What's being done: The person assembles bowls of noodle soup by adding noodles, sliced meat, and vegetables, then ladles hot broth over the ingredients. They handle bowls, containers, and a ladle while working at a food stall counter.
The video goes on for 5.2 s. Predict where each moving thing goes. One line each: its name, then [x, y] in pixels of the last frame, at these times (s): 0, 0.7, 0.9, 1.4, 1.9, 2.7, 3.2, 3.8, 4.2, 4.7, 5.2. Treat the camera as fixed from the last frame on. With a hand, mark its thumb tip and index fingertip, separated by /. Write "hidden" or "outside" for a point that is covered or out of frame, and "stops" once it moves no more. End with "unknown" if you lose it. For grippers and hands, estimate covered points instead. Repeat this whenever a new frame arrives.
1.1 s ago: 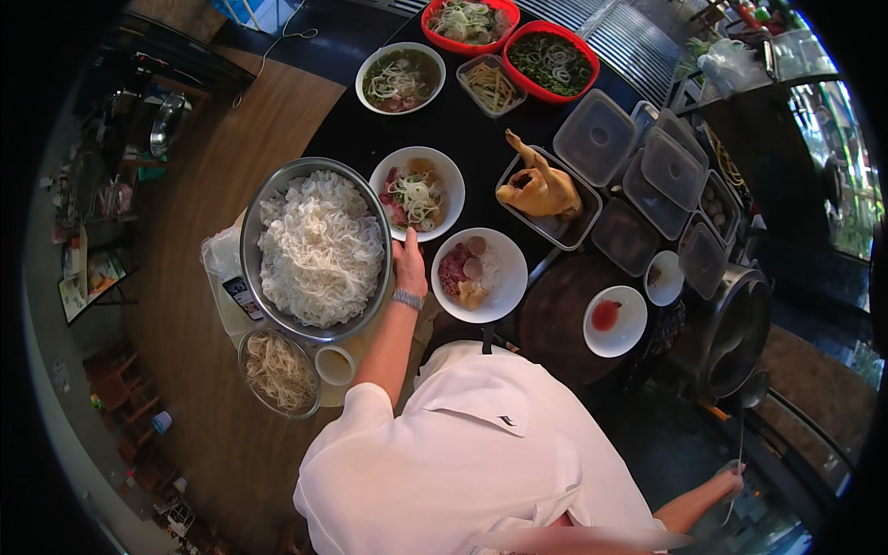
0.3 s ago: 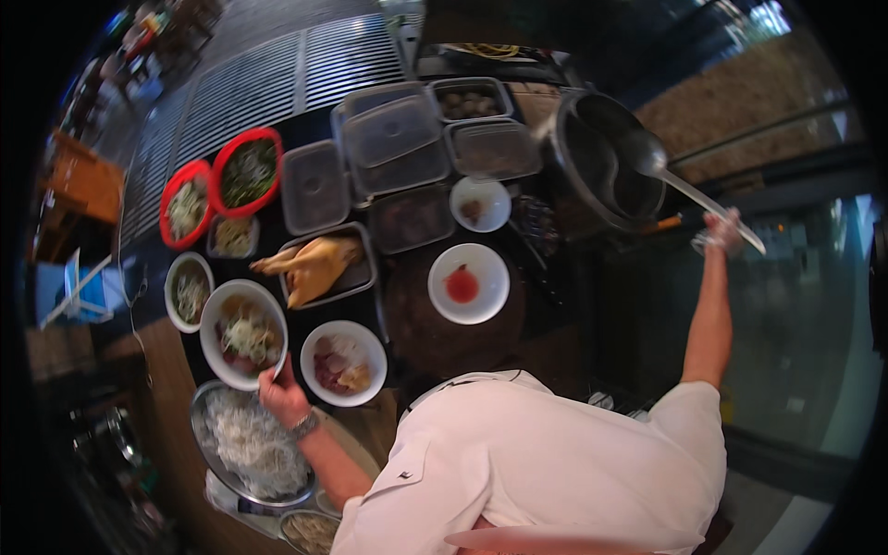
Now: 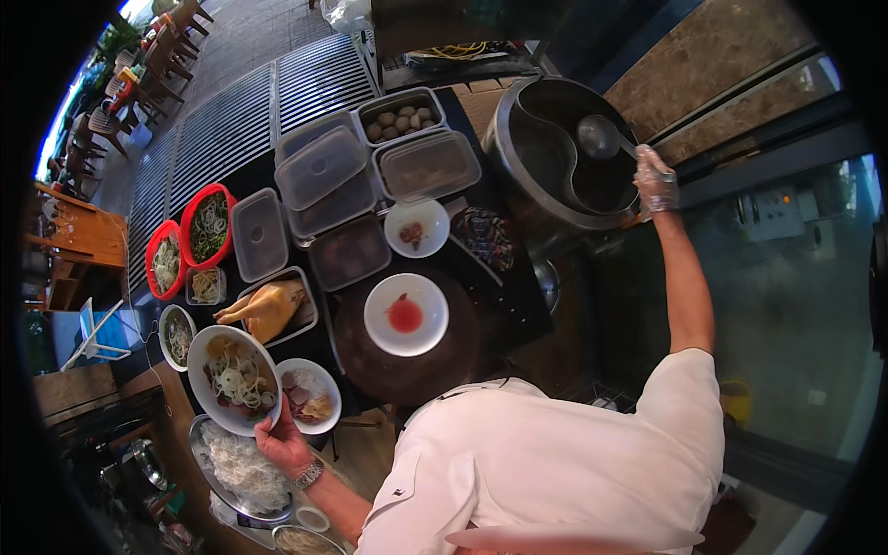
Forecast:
white bowl of noodles, beef and sliced onion: [235, 379] [481, 214] [512, 194] [540, 166] [575, 167] [572, 160] [551, 159] [383, 205] [236, 324] [234, 342] [247, 341]
long metal ladle: [622, 143] [624, 132] [621, 132] [666, 143] [696, 152] [706, 131] [678, 136] [652, 52] [682, 95] [691, 128] [692, 141]
left hand: [267, 420]/[256, 397] [482, 260]/[472, 230] [509, 232]/[498, 203] [533, 187]/[529, 170] [560, 179]/[556, 174] [557, 176]/[554, 166] [536, 180]/[539, 167] [374, 274]/[365, 259] [248, 378]/[240, 358] [244, 379]/[240, 362] [256, 372]/[252, 357]
right hand: [640, 151]/[640, 148] [634, 128]/[633, 130] [644, 111]/[638, 125] [736, 130]/[732, 139] [787, 150]/[776, 154] [816, 189]/[795, 177] [818, 293]/[799, 268] [774, 130]/[761, 124] [744, 153]/[754, 159] [735, 160]/[752, 189] [736, 170]/[757, 198]

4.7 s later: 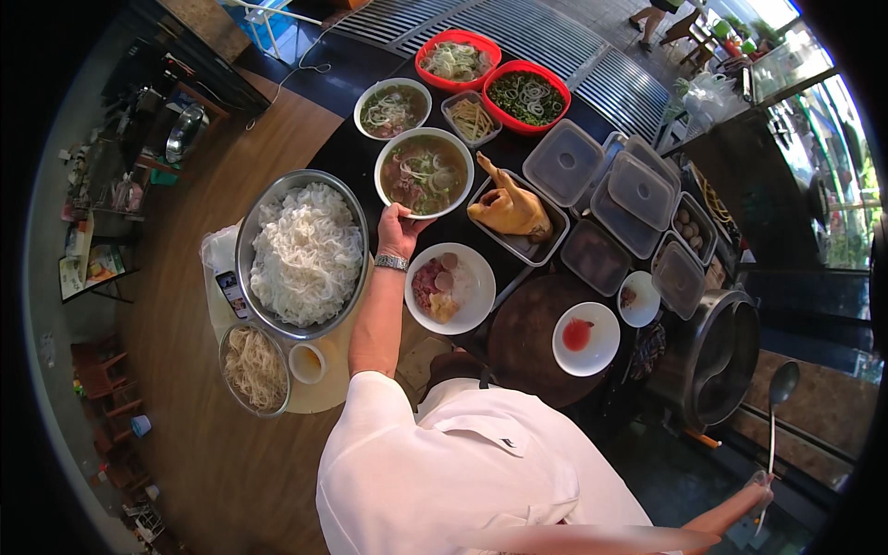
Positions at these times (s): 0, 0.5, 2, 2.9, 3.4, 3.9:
long metal ladle: [773, 427] [766, 434] [619, 432] [604, 413] stops
translucent rectangular plastic lid: [642, 190] [642, 190] [642, 190] [627, 177] [686, 215] [684, 221]
left hand: [405, 208]/[413, 192] [408, 212]/[414, 198] [582, 229]/[581, 198] [587, 148]/[579, 144] [659, 185]/[655, 184] [618, 177]/[607, 162]
right hand: [770, 468]/[757, 492] [765, 473]/[753, 499] [642, 432]/[634, 437] [611, 414]/[627, 402] [616, 405]/[627, 399] [611, 411]/[616, 403]

